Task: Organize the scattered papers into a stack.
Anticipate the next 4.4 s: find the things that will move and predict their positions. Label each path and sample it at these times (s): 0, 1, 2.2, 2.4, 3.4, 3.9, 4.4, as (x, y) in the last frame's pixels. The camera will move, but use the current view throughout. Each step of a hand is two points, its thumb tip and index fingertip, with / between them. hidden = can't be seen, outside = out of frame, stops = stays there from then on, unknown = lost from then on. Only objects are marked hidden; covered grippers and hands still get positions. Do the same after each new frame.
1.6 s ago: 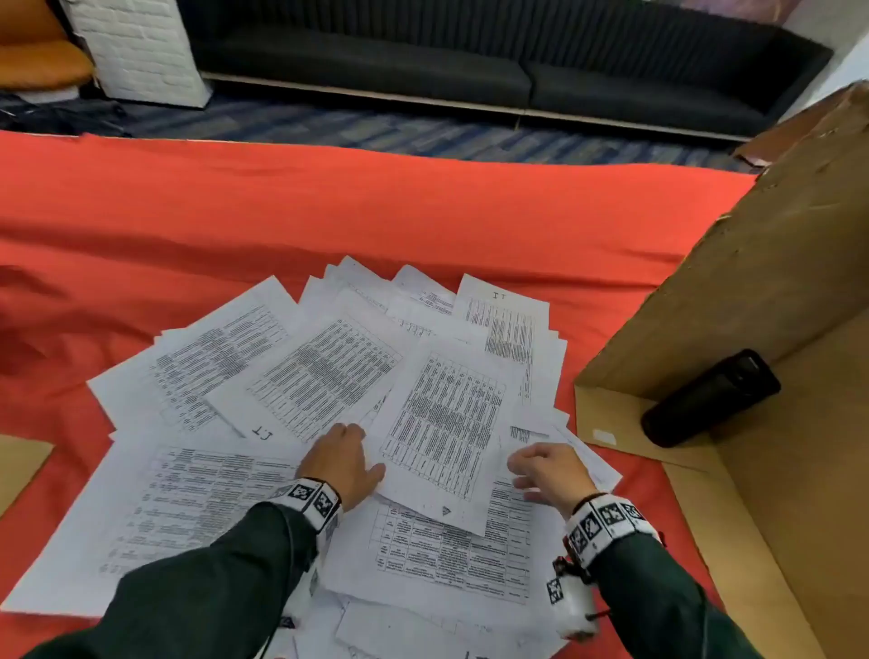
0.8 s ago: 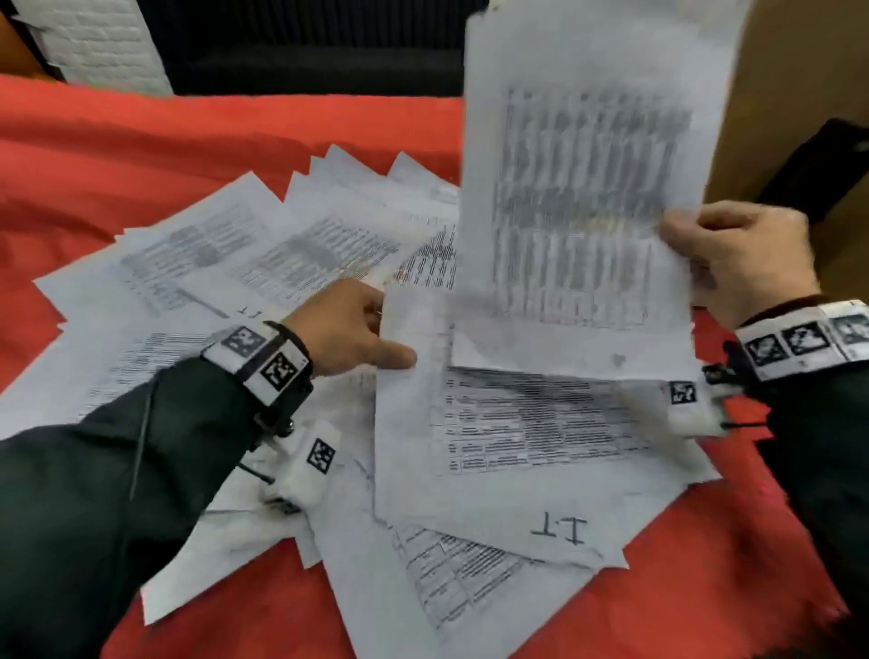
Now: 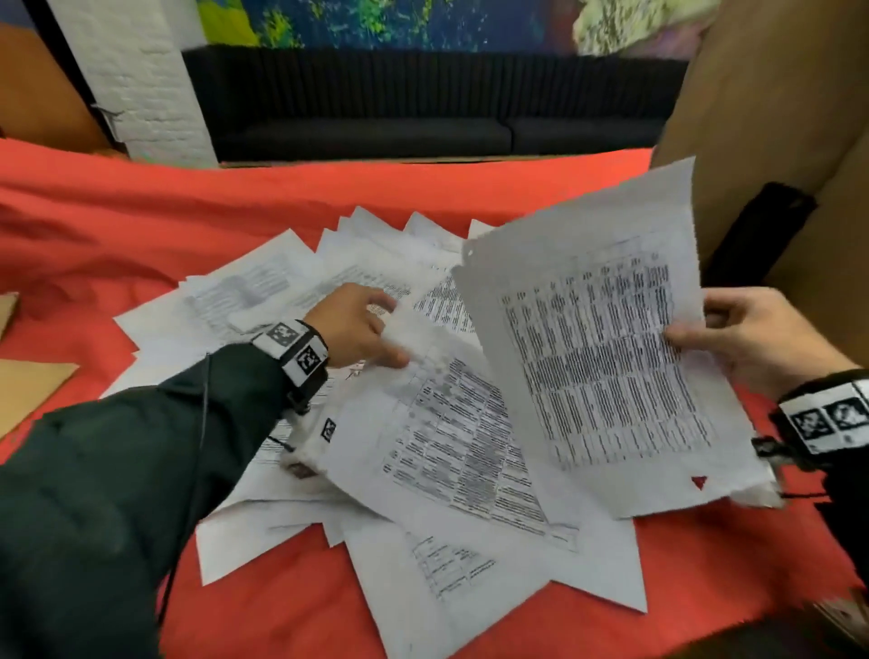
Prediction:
bunch of printed sheets: (604, 356) (697, 391) (494, 363) (534, 410) (543, 405) (562, 333) (517, 348)
printed sheet with table: (455, 448) (485, 475) hidden hidden hidden hidden hidden
printed sheet marked H.R: hidden hidden hidden (300, 428) (293, 394) (372, 310) (358, 330)
left hand: (415, 360)/(397, 315) (484, 413)/(484, 386) (375, 377)/(377, 372) (348, 372)/(329, 361) (351, 321)/(310, 322) (372, 181)/(349, 222) (325, 211)/(323, 230)
right hand: (663, 340)/(651, 318) (744, 344)/(735, 340) (548, 344)/(556, 337) (579, 368)/(602, 347) (593, 341)/(580, 346) (622, 304)/(586, 292) (573, 309)/(538, 300)

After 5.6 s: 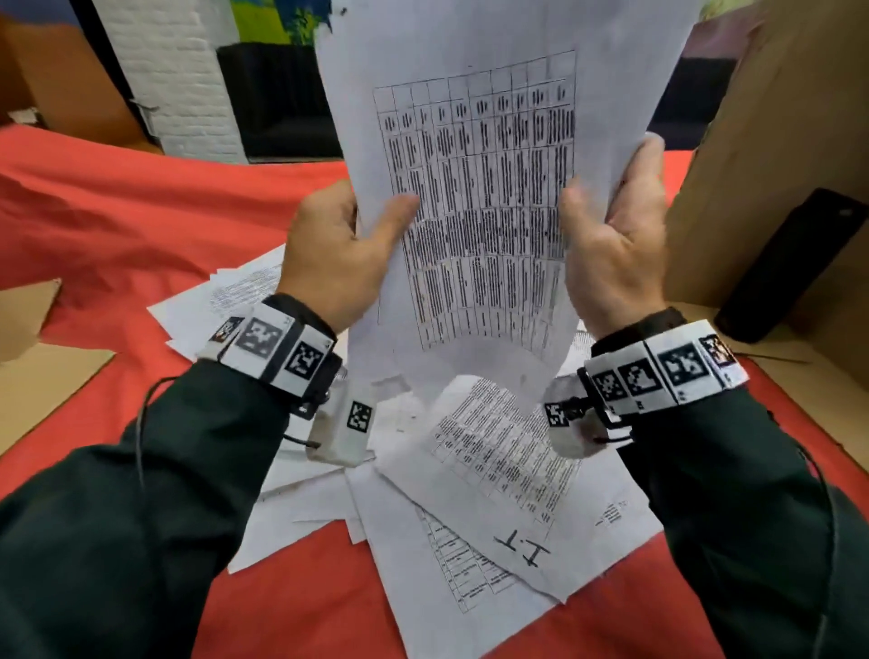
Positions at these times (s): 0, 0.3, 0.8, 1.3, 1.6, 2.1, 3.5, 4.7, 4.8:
bunch of printed sheets: (486, 211) (470, 260) (487, 239) (464, 256) (169, 328) outside (7, 502) stops
bunch of printed sheets: (231, 296) (231, 296) (231, 296) (231, 296) (231, 296) (231, 296) (126, 264) (311, 70) (314, 139)
left hand: (409, 197)/(406, 196) (429, 252)/(413, 240) (440, 197)/(428, 206) (413, 246)/(404, 261) (149, 278)/(139, 277) outside (266, 336)/(248, 334) outside (202, 55)/(201, 79)
right hand: (570, 198)/(589, 163) (544, 247)/(542, 227) (566, 212)/(576, 199) (533, 255)/(532, 253) (349, 328)/(352, 313) (182, 503)/(179, 457) (256, 441)/(253, 430) (443, 169)/(413, 170) (451, 202)/(442, 205)

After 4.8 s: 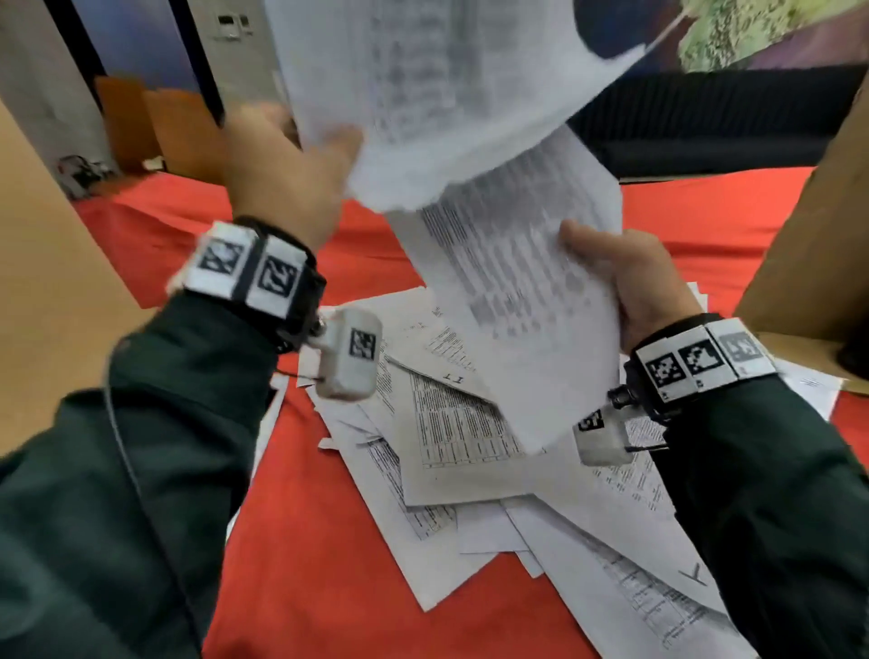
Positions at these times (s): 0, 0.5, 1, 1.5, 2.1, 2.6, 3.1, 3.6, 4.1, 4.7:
bunch of printed sheets: (489, 190) (535, 368) (492, 375) (564, 391) (586, 428) (645, 342) (543, 457) (531, 389) (522, 410) (535, 298)
left hand: (352, 117)/(346, 135) (467, 390)/(465, 390) (503, 443)/(496, 446) (561, 504)/(544, 497) (442, 362)/(405, 347) (443, 389)/(432, 372) (459, 413)/(465, 422) (456, 353)/(466, 370) (487, 395)/(480, 385) (494, 258)/(467, 233)
right hand: (557, 233)/(543, 236) (582, 367)/(577, 371) (589, 379)/(619, 353) (621, 408)/(644, 390) (681, 448)/(663, 413) (745, 345)/(752, 290) (633, 444)/(606, 420) (638, 402)/(621, 366) (571, 387)/(619, 347) (613, 244)/(638, 211)

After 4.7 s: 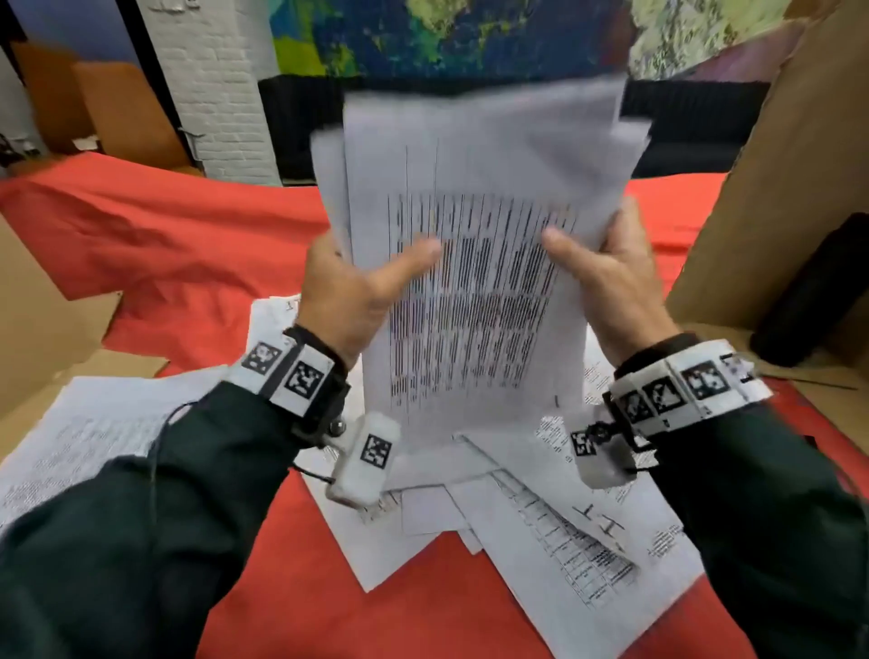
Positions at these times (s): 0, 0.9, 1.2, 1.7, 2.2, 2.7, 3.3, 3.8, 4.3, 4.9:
bunch of printed sheets: (472, 285) (484, 298) (482, 290) (470, 300) (470, 292) (474, 295) (471, 301) (456, 294) (48, 449) (78, 496)
left hand: (431, 244)/(406, 220) (443, 255)/(428, 232) (439, 227)/(417, 203) (445, 278)/(410, 277) (432, 277)/(410, 263) (428, 289)/(411, 306) (435, 284)/(422, 292) (409, 290)/(406, 306) (17, 395)/outside (63, 469)/(21, 455)
right hand: (542, 233)/(567, 203) (556, 259)/(585, 226) (550, 248)/(588, 209) (541, 288)/(551, 267) (558, 287)/(572, 276) (550, 305)/(554, 277) (542, 313)/(547, 280) (531, 324)/(535, 295) (507, 408)/(509, 399) (506, 422)/(507, 413)

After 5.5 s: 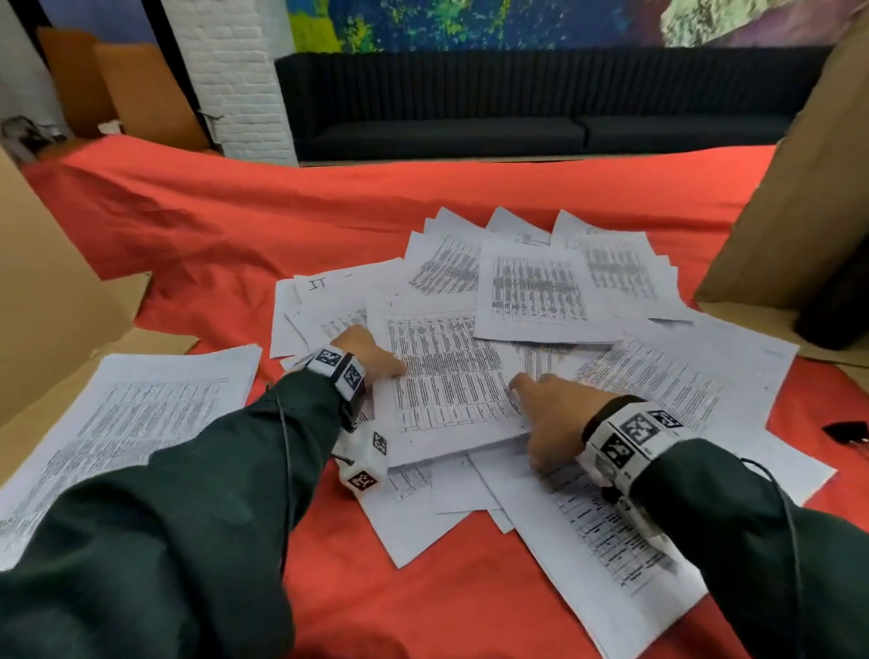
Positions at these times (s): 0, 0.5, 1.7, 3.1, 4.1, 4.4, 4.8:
bunch of printed sheets: (441, 374) (459, 415) (474, 409) (474, 406) (473, 409) (470, 411) (462, 394)
left hand: (410, 364)/(382, 366) (419, 388)/(408, 399) (410, 383)/(413, 379) (392, 381)/(410, 378) (403, 374)/(411, 372) (393, 349)/(410, 372) (406, 391)/(408, 379)
right hand: (532, 456)/(517, 393) (457, 387)/(445, 396) (556, 342)/(549, 334) (523, 343)/(535, 339) (485, 343)/(493, 330) (485, 331)/(483, 334) (462, 505)/(458, 448)

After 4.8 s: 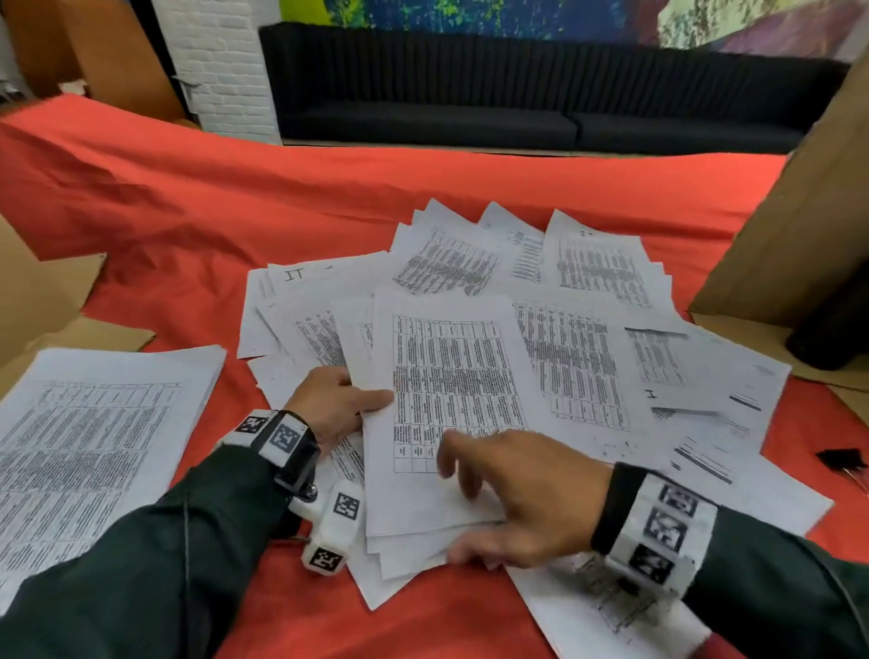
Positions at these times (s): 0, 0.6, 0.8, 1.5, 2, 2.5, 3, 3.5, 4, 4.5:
bunch of printed sheets: (448, 408) (432, 392) (412, 382) (428, 433) (428, 452) (443, 454) (461, 448) (449, 480) (439, 462) (447, 453)
left hand: (387, 402)/(390, 388) (382, 395)/(364, 342) (349, 372)/(301, 301) (423, 372)/(403, 375) (410, 436)/(391, 411) (418, 444)/(389, 424) (397, 361)/(357, 419) (410, 424)/(389, 401) (401, 438)/(392, 396) (432, 368)/(415, 333)
right hand: (447, 543)/(444, 475) (566, 419)/(561, 408) (590, 351)/(615, 380) (484, 514)/(462, 508) (575, 442)/(561, 422) (635, 354)/(619, 367) (525, 531)/(501, 539) (524, 520)/(490, 461) (490, 267)/(500, 223) (491, 194)/(547, 242)

